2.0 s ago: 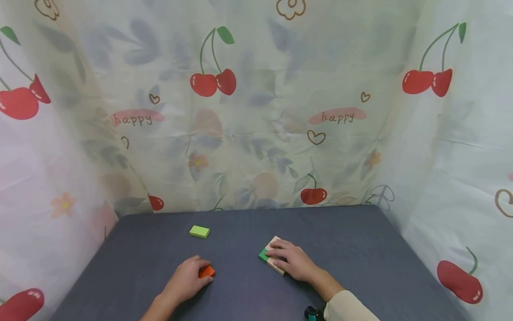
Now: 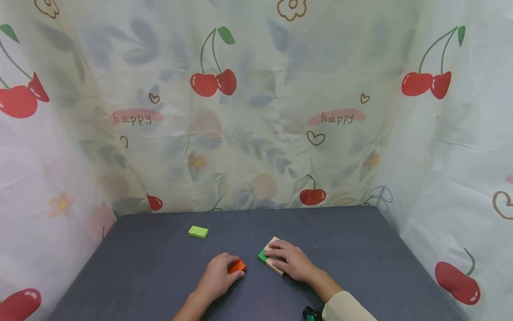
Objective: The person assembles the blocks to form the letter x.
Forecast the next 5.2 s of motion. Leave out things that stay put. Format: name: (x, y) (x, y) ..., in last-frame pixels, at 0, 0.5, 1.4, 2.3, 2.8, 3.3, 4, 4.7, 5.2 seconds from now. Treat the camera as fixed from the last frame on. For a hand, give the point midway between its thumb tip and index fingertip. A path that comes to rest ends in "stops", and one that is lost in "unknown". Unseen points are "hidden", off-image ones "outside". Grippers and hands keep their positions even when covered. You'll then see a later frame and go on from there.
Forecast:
orange rectangular block: (236, 267) (245, 267) (252, 263) (256, 262) (257, 263) stops
left hand: (244, 263) (252, 262) (259, 259) (261, 259) (261, 259) (261, 258) (257, 256) (256, 258) unknown

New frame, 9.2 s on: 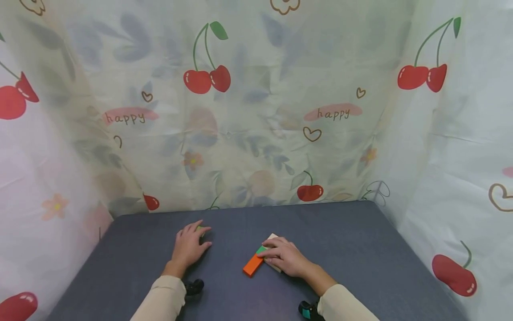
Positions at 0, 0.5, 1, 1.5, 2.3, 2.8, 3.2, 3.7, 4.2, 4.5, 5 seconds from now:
lime green rectangular block: (198, 229) (200, 231) (199, 232) (199, 237) (200, 240) (200, 241) (201, 243) (203, 244) (206, 247) (208, 248) (215, 249)
left hand: (213, 232) (210, 231) (209, 231) (209, 234) (208, 237) (208, 239) (209, 240) (210, 241) (213, 243) (215, 245) (221, 246)

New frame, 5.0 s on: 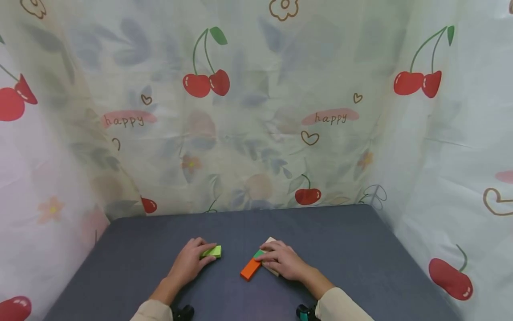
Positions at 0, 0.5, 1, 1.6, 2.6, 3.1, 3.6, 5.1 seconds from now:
lime green rectangular block: (212, 251) (220, 248) (226, 247) (236, 248) (246, 250) (248, 251) stops
left hand: (219, 249) (225, 246) (231, 244) (241, 245) (250, 247) (251, 246) (253, 253) (254, 252)

